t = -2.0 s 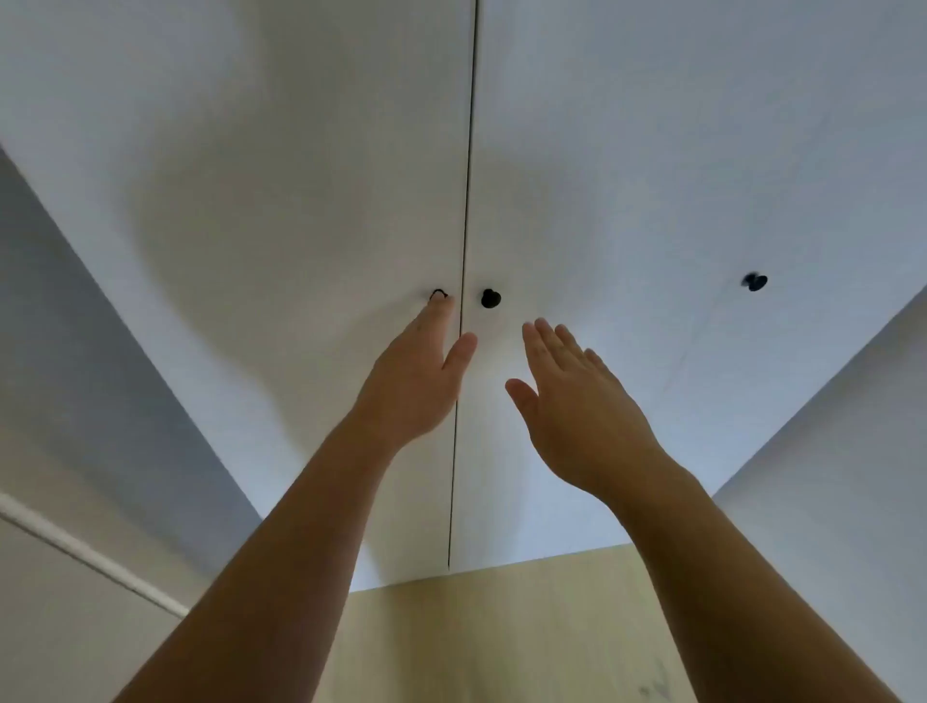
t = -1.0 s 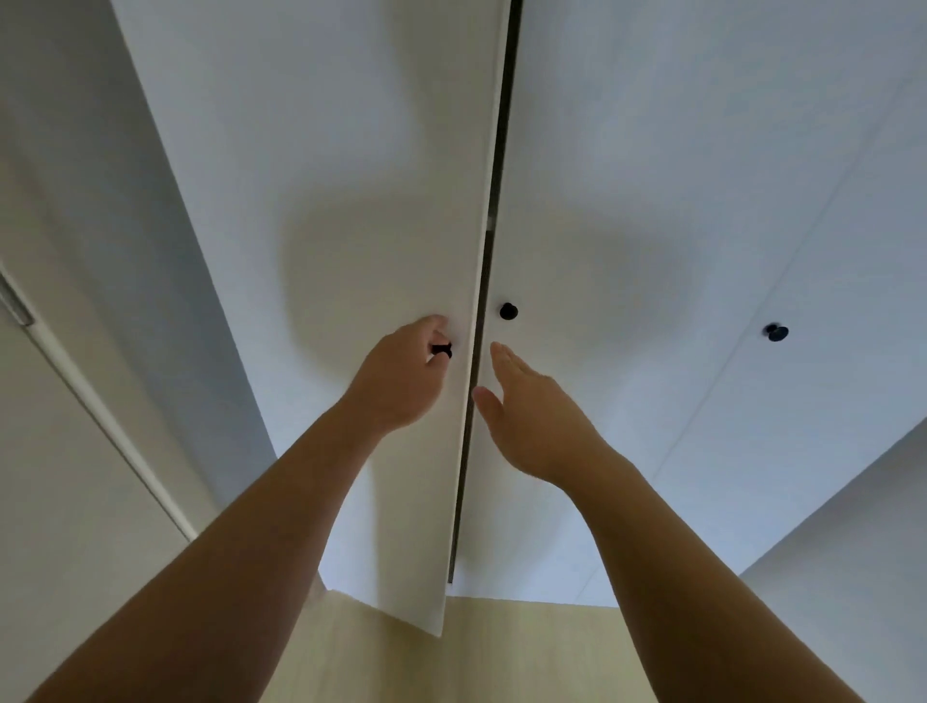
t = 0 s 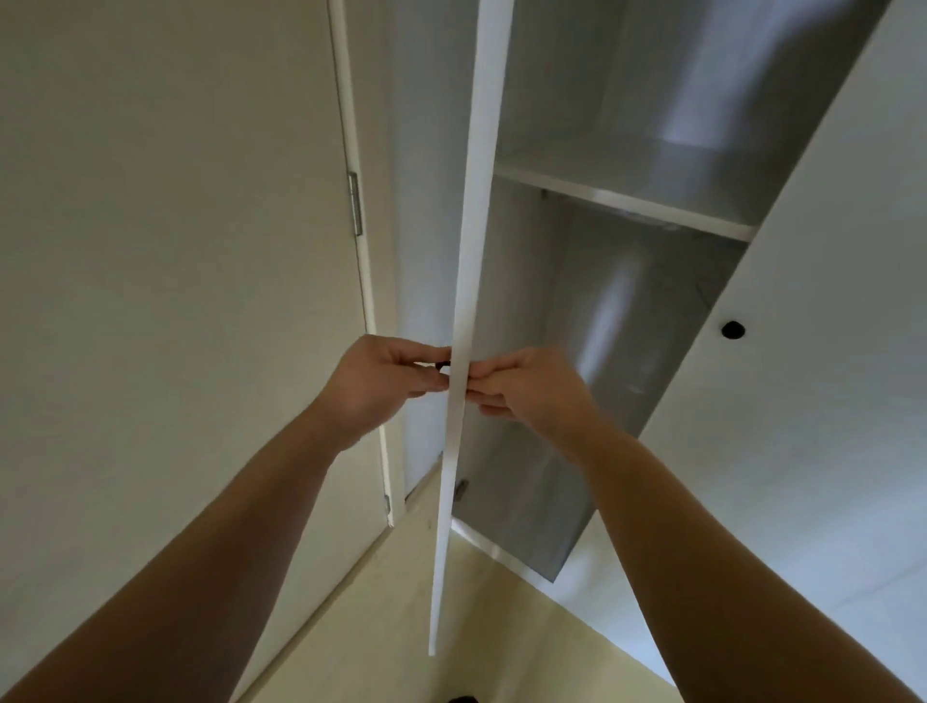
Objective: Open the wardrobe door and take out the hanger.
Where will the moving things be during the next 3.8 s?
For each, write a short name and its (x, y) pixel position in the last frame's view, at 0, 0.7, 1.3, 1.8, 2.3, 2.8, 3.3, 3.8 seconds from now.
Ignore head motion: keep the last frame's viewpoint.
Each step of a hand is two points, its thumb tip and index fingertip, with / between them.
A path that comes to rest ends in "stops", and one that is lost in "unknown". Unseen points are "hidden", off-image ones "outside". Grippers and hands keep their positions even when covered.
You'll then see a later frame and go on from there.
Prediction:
white wardrobe door: (462, 333) (392, 281) (428, 334) (428, 334) (428, 334) (428, 334) (428, 334) hidden
white wardrobe door: (811, 391) (811, 391) (811, 391) (811, 391) (859, 324) outside outside outside
left hand: (442, 382)/(451, 357) (284, 357)/(289, 319) (477, 323)/(491, 308) (686, 311)/(700, 298) (702, 325)/(732, 322) (746, 435)/(786, 446) outside outside
right hand: (472, 381)/(464, 377) (315, 344)/(305, 324) (542, 344)/(529, 333) (736, 362)/(739, 353) (766, 382)/(784, 369) (796, 499)/(822, 457) outside outside

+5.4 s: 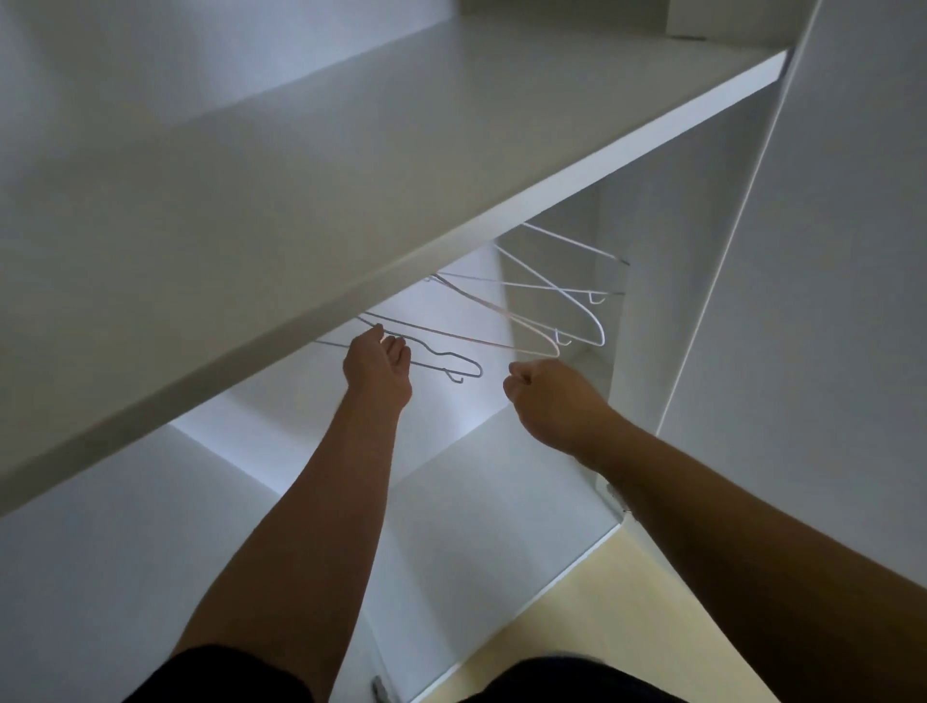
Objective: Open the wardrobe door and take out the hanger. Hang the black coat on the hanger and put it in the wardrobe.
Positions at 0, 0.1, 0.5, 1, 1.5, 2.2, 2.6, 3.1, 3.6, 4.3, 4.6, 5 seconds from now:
gray wire hanger: (403, 349) (403, 351) (403, 328) (425, 382) (731, 571) hidden hidden hidden hidden hidden hidden hidden
right hand: (516, 380)/(513, 397) (507, 375)/(509, 389) (494, 357)/(496, 360) (564, 422)/(554, 396) (924, 663)/(864, 616) unknown

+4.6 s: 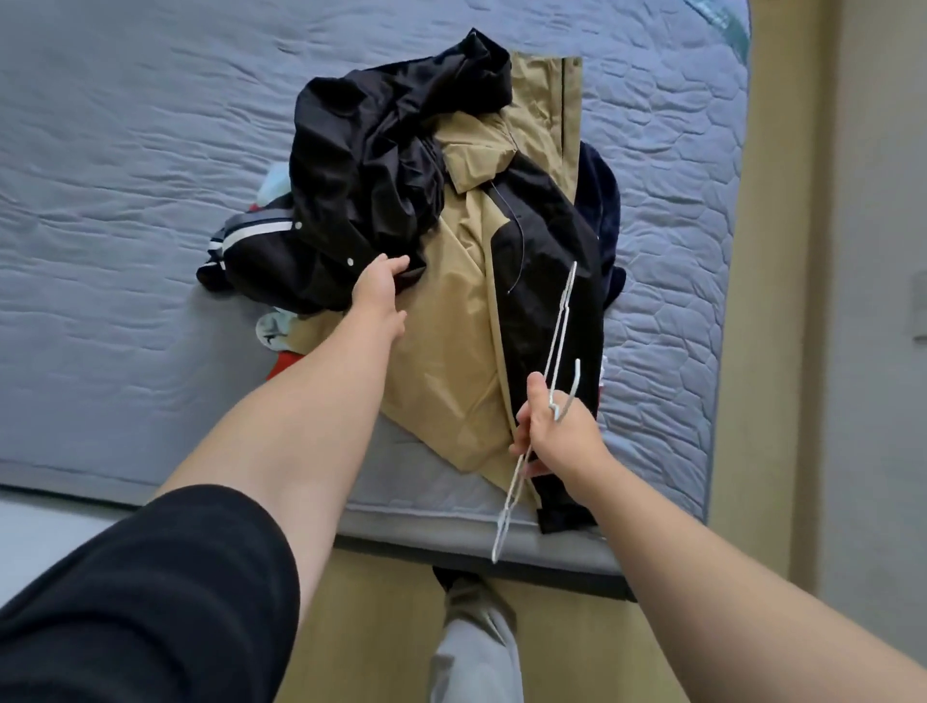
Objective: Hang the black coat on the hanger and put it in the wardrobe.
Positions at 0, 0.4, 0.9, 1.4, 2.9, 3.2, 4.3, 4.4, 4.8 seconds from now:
gray wire hanger: (542, 406) (527, 402) (514, 437) outside hidden hidden hidden hidden hidden
black coat with striped sleeves: (362, 174) (365, 180) (370, 277) (353, 531) outside outside outside outside outside
left hand: (413, 263)/(395, 255) (364, 277)/(359, 268) (336, 413)/(336, 345) unknown
right hand: (533, 370)/(518, 421) (511, 375)/(502, 424) (491, 420)/(475, 458) outside unknown

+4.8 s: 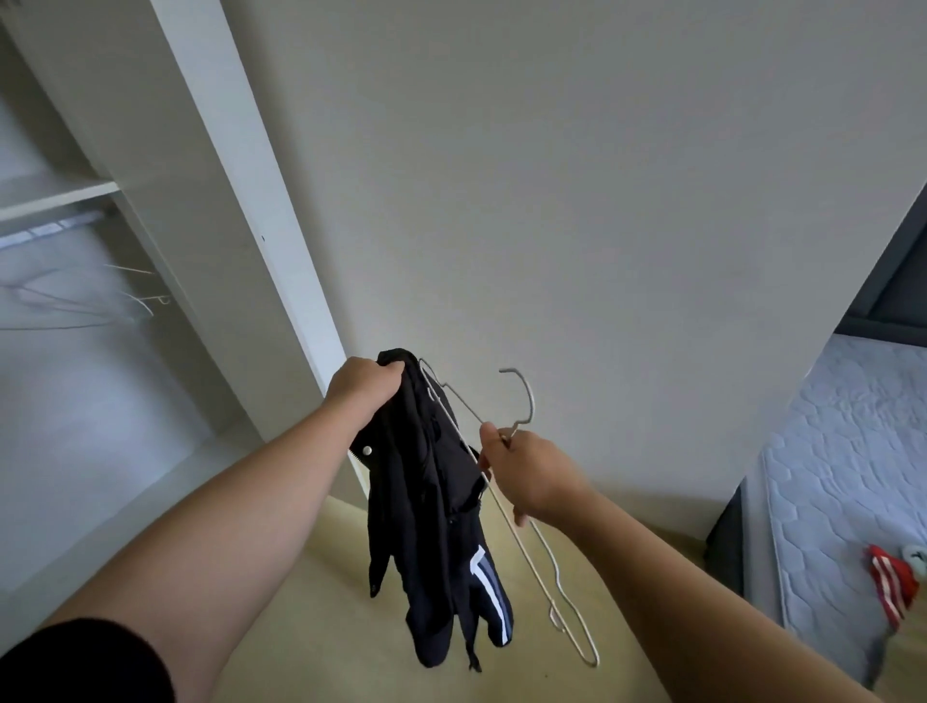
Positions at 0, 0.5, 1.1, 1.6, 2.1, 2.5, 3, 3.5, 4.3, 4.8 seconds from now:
gray wire hanger: (500, 471) (474, 440) (458, 441) (475, 422) (458, 395) (411, 364) (345, 350) (285, 380) (295, 401) (261, 403)
black coat with striped sleeves: (427, 500) (386, 480) (434, 499) (457, 472) (414, 455) (378, 440) (369, 449) (344, 472) (346, 497) (310, 511)
left hand: (396, 366)/(383, 388) (387, 357)/(372, 366) (441, 384)/(428, 394) (494, 376)/(468, 376) (473, 344)/(460, 342) (409, 300)/(407, 290) (328, 284)/(326, 285) (262, 319)/(253, 312) (279, 348)/(270, 349) (258, 363)/(243, 377)
right hand: (487, 422)/(491, 468) (470, 407)/(457, 428) (481, 358)/(451, 377) (496, 366)/(488, 389) (488, 480)/(490, 449) (436, 532)/(455, 524) (446, 484)/(448, 494) (442, 379)/(478, 357) (386, 332)/(356, 327) (318, 393)/(304, 367)

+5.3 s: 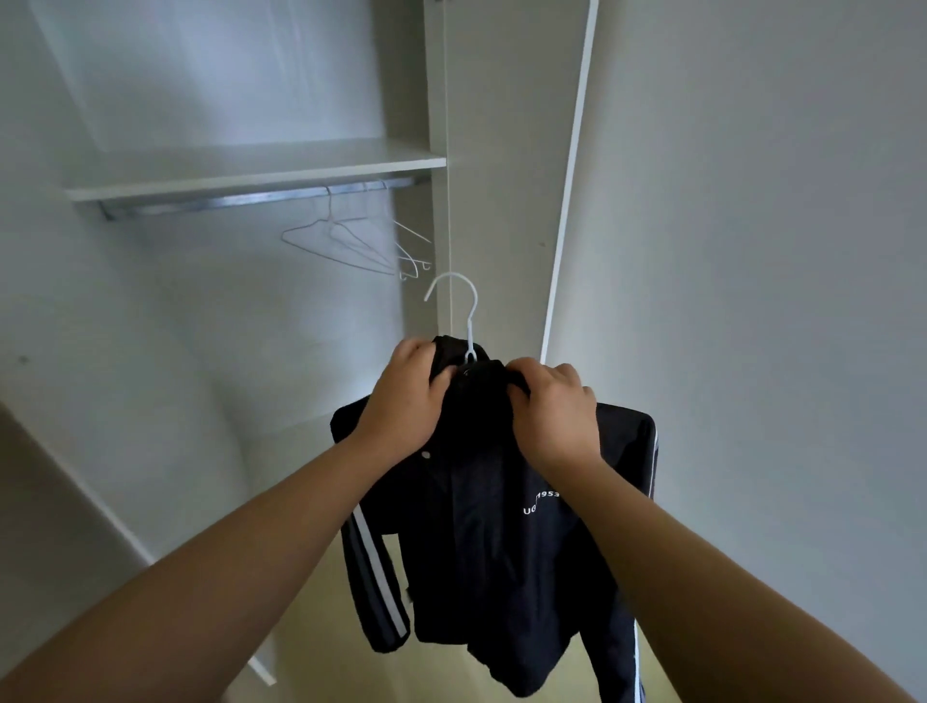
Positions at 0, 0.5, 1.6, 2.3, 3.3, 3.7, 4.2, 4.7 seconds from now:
gray wire hanger: (472, 394) (390, 348) (316, 268) (309, 234) (306, 231) (302, 238) (293, 239) hidden
black coat with striped sleeves: (490, 507) (403, 432) (319, 303) (324, 311) (317, 309) (315, 315) (312, 306) (312, 306)
left hand: (450, 362)/(444, 360) (343, 332)/(322, 329) (288, 260)/(278, 258) (291, 245)/(288, 228) (289, 242)/(289, 234) (287, 252)/(280, 241) (289, 316)/(292, 313) (310, 403)/(312, 404)
right hand: (517, 381)/(509, 373) (422, 330)/(417, 324) (330, 254)/(329, 252) (320, 240)/(320, 233) (313, 233)/(314, 224) (308, 255)/(315, 245) (308, 330)/(310, 327) (323, 412)/(327, 416)

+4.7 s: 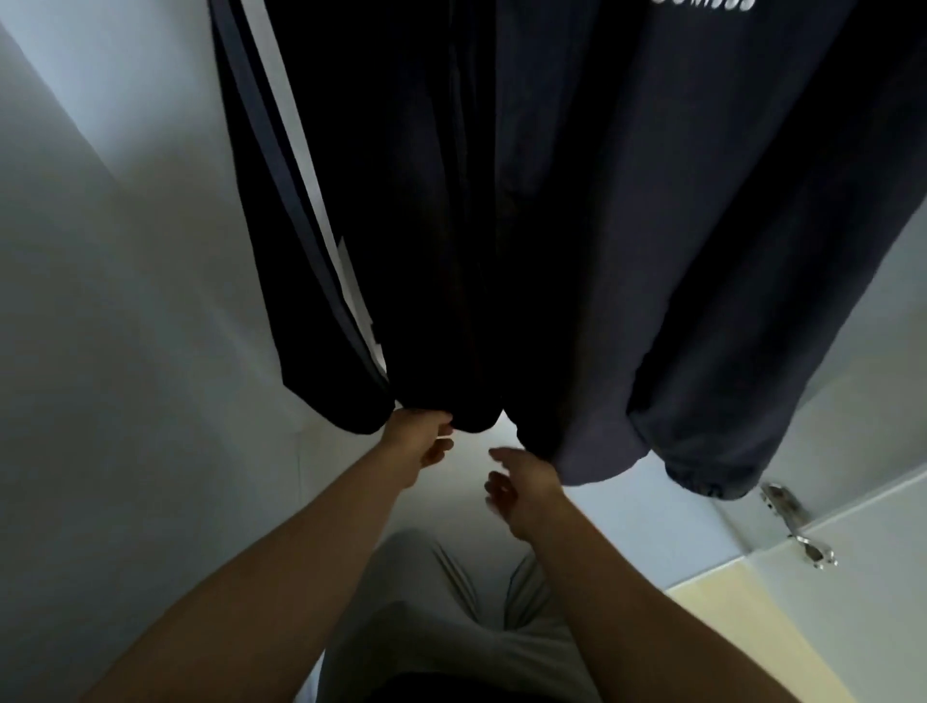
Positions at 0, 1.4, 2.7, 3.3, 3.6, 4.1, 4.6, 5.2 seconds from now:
black coat with striped sleeves: (529, 188) (544, 231) (553, 250) (551, 252) (551, 253) (551, 252) (553, 254) (538, 256)
left hand: (447, 417)/(449, 419) (485, 466)/(484, 470) (491, 468)/(486, 468) (490, 461)/(484, 453) (491, 460)/(485, 448) (491, 461)/(482, 449) (491, 466)/(481, 458) (484, 471)/(480, 457)
right hand: (483, 455)/(490, 460) (555, 435)/(548, 446) (513, 484)/(515, 475) (509, 483)/(516, 466) (507, 481)/(514, 464) (501, 480)/(509, 468) (499, 480)/(505, 467) (495, 487)/(501, 472)

